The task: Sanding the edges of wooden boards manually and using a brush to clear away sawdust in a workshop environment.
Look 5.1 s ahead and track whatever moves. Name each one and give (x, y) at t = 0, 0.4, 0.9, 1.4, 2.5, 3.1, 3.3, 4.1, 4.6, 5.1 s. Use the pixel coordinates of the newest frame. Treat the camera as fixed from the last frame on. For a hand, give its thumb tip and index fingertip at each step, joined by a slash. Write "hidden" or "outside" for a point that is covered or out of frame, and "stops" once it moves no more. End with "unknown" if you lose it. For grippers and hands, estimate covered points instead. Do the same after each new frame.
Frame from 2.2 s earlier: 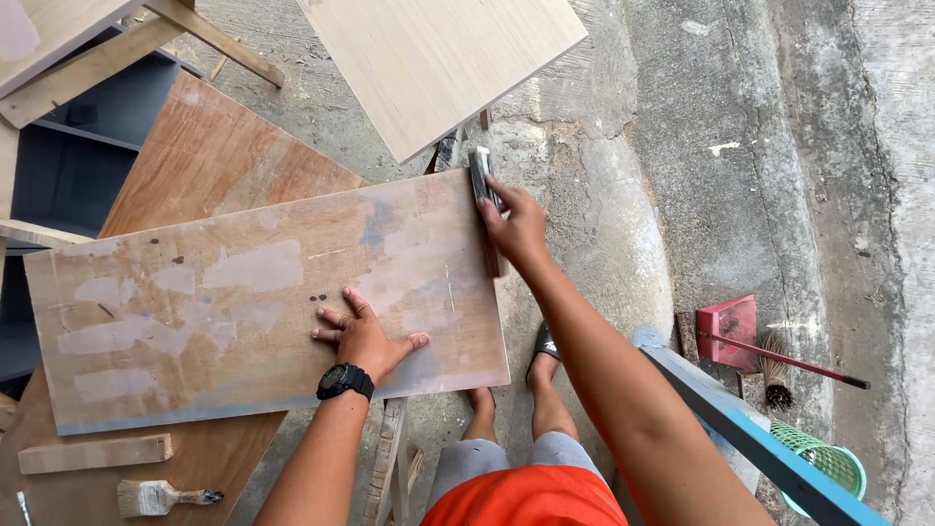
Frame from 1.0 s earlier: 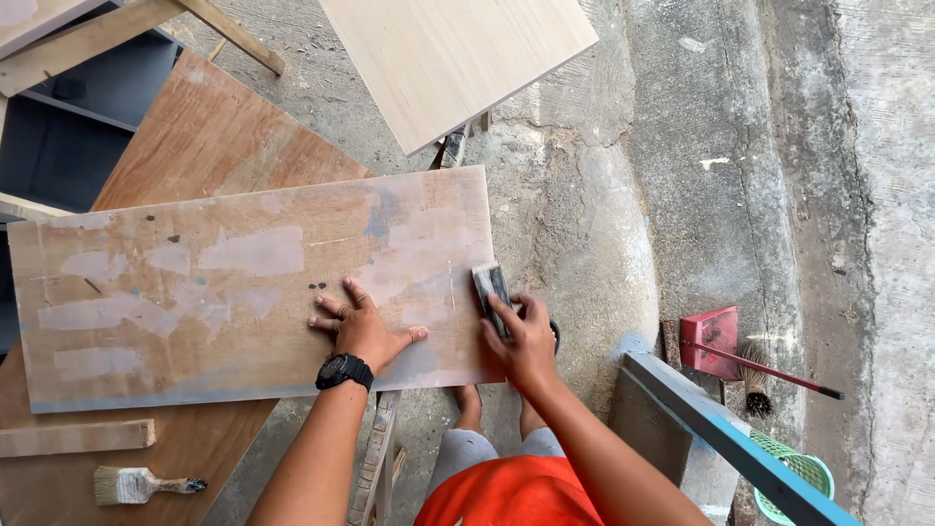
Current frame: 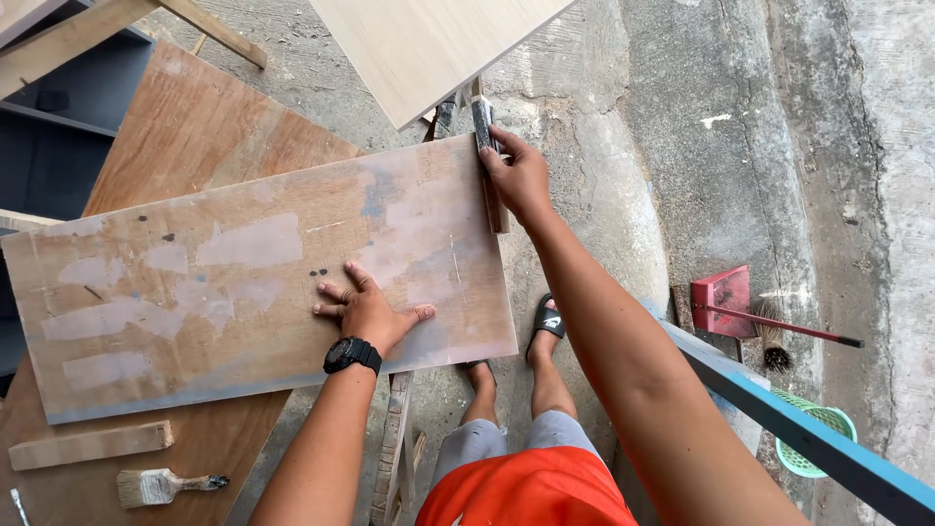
long wooden board with filler patches on one side: (266, 283) (260, 296) (244, 304) (261, 297) (181, 358) (219, 302) (237, 304) (256, 288) stops
wooden sanding block with dark sandpaper: (489, 161) (527, 375) (521, 330) (483, 350) (239, 422) stops
paintbrush with pale bristles: (167, 487) (167, 487) (167, 487) (167, 487) (217, 437) (483, 366) (481, 356) (523, 269) (523, 215) (468, 205)
left hand: (433, 308)/(342, 265) (434, 311)/(339, 264) (428, 312)/(337, 267) (389, 346)/(381, 322) (306, 462)/(293, 473) (418, 357)/(379, 322) (437, 359)/(391, 320) (439, 361)/(393, 320) (440, 359)/(392, 323) (441, 353)/(394, 325)
right hand: (486, 152)/(492, 127) (525, 365)/(531, 337) (520, 326)/(526, 301) (470, 355)/(479, 316) (265, 471)/(255, 449) (504, 360)/(510, 352) (483, 362)/(480, 360) (527, 270)/(525, 259) (521, 222)/(518, 217) (472, 212)/(466, 202)

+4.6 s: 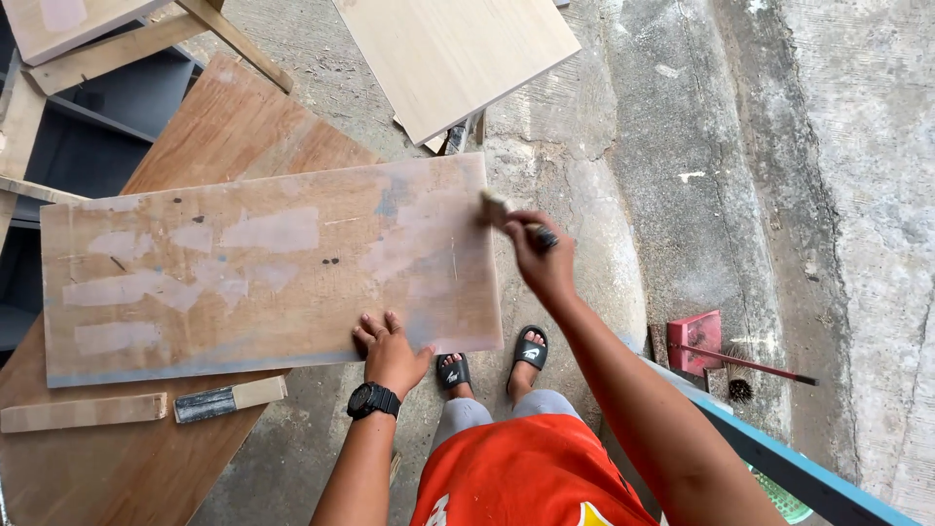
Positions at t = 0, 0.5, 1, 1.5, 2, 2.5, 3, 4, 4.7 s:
paintbrush with pale bristles: (510, 219) (464, 210) (509, 140) (391, 193) (538, 219) (543, 158) (537, 209) (547, 306) (544, 365)
left hand: (427, 351)/(385, 315) (428, 346)/(387, 319) (429, 343)/(387, 321) (430, 340)/(385, 318) (432, 339)/(385, 319) (434, 339)/(382, 323) (437, 336)/(382, 320) (436, 344)/(386, 316) (455, 416)/(436, 371)
right hand: (508, 227)/(506, 222) (467, 217)/(463, 208) (506, 137)/(506, 134) (395, 202)/(392, 187) (545, 210)/(543, 206) (551, 163)/(548, 156) (555, 205)/(549, 203) (567, 299)/(563, 295) (561, 359)/(562, 348)

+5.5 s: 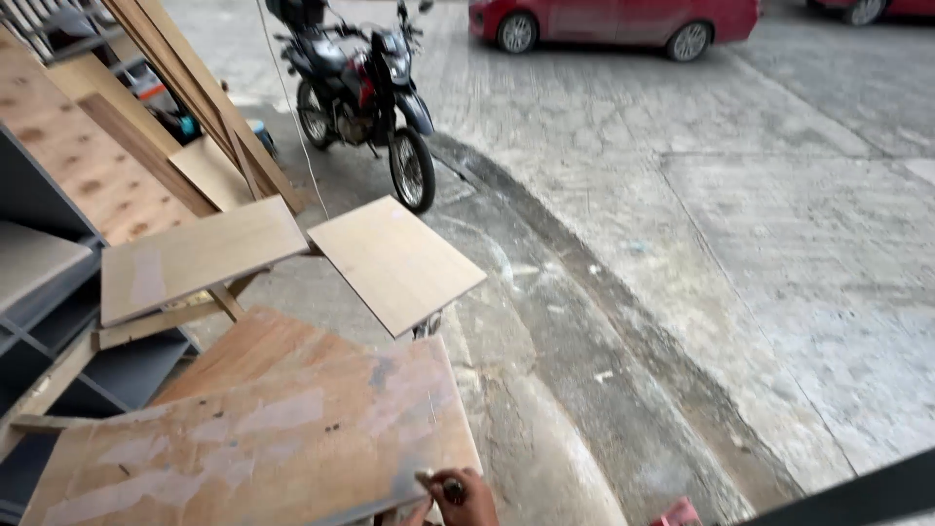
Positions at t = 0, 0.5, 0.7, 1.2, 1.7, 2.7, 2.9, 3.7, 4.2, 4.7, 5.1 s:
paintbrush with pale bristles: (437, 484) (381, 450) (441, 445) (404, 471) (404, 453) (357, 428) (475, 320) (544, 312) (515, 342) (457, 306) outside
right hand: (430, 472)/(430, 467) (390, 441)/(389, 442) (454, 439)/(452, 441) (418, 460)/(417, 465) (419, 451)/(417, 448) (375, 423)/(374, 418) (473, 323)/(474, 322) (553, 323)/(551, 320) (524, 351)/(525, 352) (479, 304)/(475, 306) (237, 523)/(231, 518)

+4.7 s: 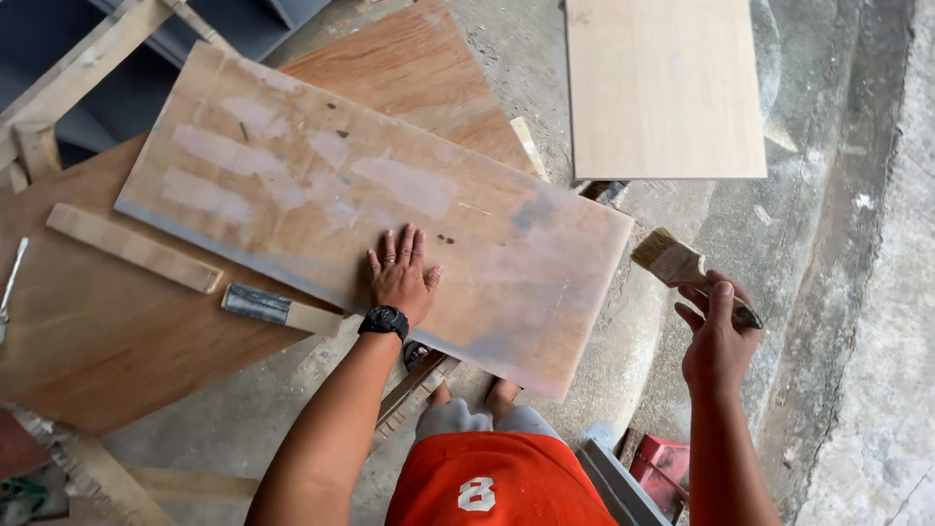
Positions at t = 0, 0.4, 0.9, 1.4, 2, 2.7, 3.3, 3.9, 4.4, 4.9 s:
wooden sanding block with dark sandpaper: (282, 311) (282, 311) (270, 296) (360, 300) (578, 361) (623, 324) (568, 292) (541, 245) (551, 305) (641, 299)
paintbrush with pale bristles: (687, 270) (240, 343) (141, 322) (153, 336) stops
left hand: (439, 269)/(420, 239) (280, 338)/(290, 323) (176, 324)/(166, 320) (199, 355)/(186, 359) (562, 319)/(553, 310) (501, 311)/(456, 278) (497, 324)/(423, 283) (501, 321)/(421, 283) (504, 322)/(423, 282) (547, 287)/(494, 260)
right hand: (719, 286)/(709, 277) (298, 341)/(297, 323) (258, 314)/(237, 285) (334, 276)/(320, 274) (574, 333)/(555, 311) (619, 318)/(613, 292) (579, 308)/(566, 277) (559, 254)/(538, 227) (578, 303)/(548, 284) (638, 314)/(640, 285)

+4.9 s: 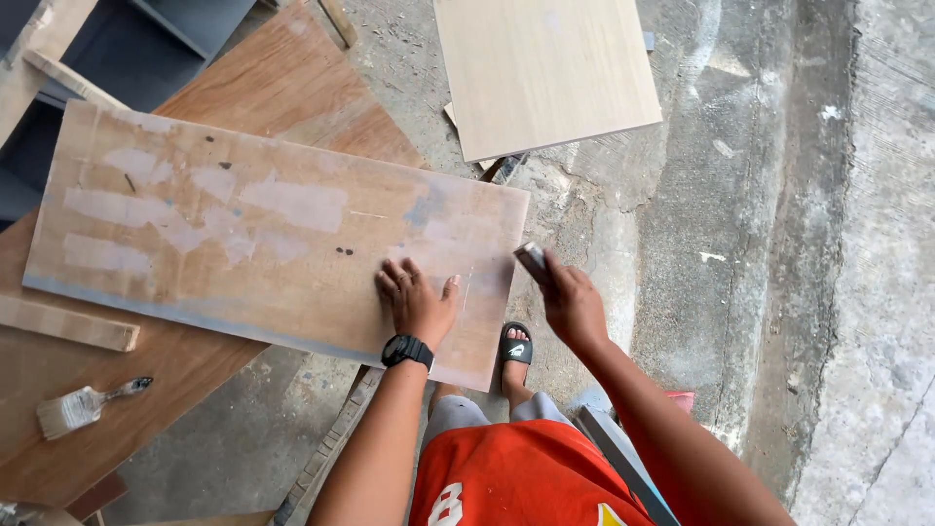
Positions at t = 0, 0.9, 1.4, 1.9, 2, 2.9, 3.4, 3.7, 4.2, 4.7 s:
long wooden board with filler patches on one side: (280, 241) (299, 245) (299, 245) (276, 243) (281, 246) (158, 206) (248, 253) (271, 218) (273, 247) (307, 295)
wooden sanding block with dark sandpaper: (542, 275) (380, 351) (187, 413) (88, 420) (59, 432) (61, 439) stops
left hand: (454, 280)/(400, 264) (376, 366)/(396, 360) (133, 414)/(148, 416) (33, 433)/(29, 451) (76, 420)/(58, 427) (264, 286)/(201, 218) (314, 363)/(363, 340) (297, 347)/(320, 345) (239, 358)/(245, 379) (262, 392)/(266, 408)
right hand: (546, 290)/(542, 261) (378, 377)/(359, 343) (328, 386)/(316, 360) (367, 364)/(348, 316) (374, 354)/(342, 309) (249, 246)/(198, 220) (339, 310)/(334, 286) (399, 271)/(414, 278) (410, 270)/(418, 257) (438, 310)/(443, 296)

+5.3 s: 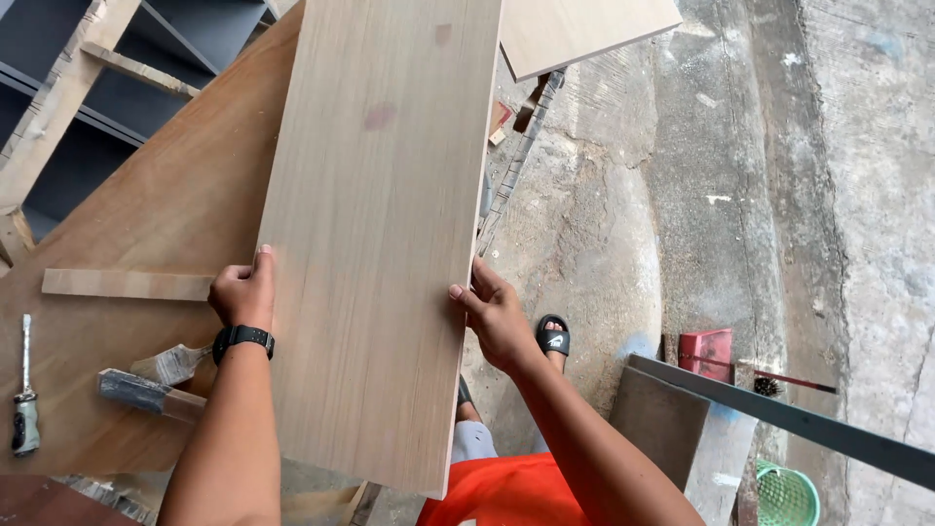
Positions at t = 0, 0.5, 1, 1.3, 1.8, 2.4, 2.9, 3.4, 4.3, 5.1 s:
long wooden board with filler patches on one side: (383, 219) (365, 244) (389, 239) (395, 240) (408, 245) (402, 252) (401, 253) (403, 257) (381, 258) (381, 258)
wooden sanding block with dark sandpaper: (155, 397) (155, 397) (155, 397) (155, 397) (155, 397) (155, 397) (155, 397) (155, 397) (158, 391) (405, 401)
left hand: (266, 246)/(259, 268) (273, 297)/(270, 317) (323, 340)/(295, 338) (355, 361)/(310, 352) (462, 406)/(378, 366) (466, 407)/(380, 364) (469, 408)/(381, 365) (465, 407)/(378, 366) (148, 393)/(154, 409) (414, 403)/(393, 383)
right hand: (446, 282)/(458, 244) (442, 302)/(456, 265) (481, 303)/(492, 282) (498, 317)/(500, 294) (511, 387)/(509, 353) (526, 423)/(516, 388) (517, 392)/(512, 359) (512, 402)/(509, 377) (375, 409)/(375, 409) (415, 393)/(406, 364)

